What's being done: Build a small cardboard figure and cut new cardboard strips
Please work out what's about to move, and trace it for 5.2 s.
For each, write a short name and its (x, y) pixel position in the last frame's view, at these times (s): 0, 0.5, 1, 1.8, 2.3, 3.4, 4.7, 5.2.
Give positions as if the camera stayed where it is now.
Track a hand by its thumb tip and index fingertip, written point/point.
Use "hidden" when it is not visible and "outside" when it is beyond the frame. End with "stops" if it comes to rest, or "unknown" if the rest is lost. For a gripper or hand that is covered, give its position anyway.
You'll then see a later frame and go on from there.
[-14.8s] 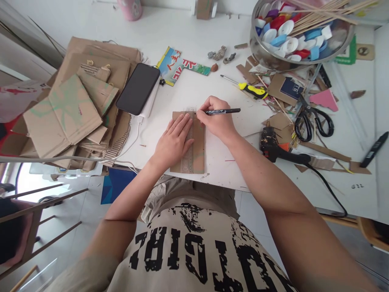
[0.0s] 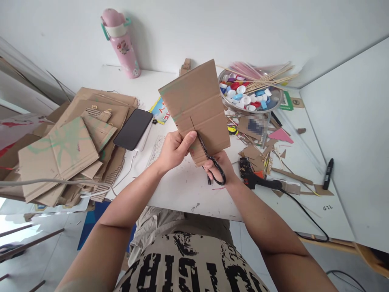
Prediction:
rectangular cardboard piece: (196, 114) (196, 111) (195, 115) (197, 121) (198, 122) (196, 128) (194, 125) (187, 97)
left hand: (202, 129)/(183, 150) (191, 124)/(180, 142) (184, 120)/(183, 142) (194, 125)/(182, 148) (197, 127)/(184, 150) (191, 123)/(177, 143) (173, 106)/(165, 128) (176, 110)/(169, 124)

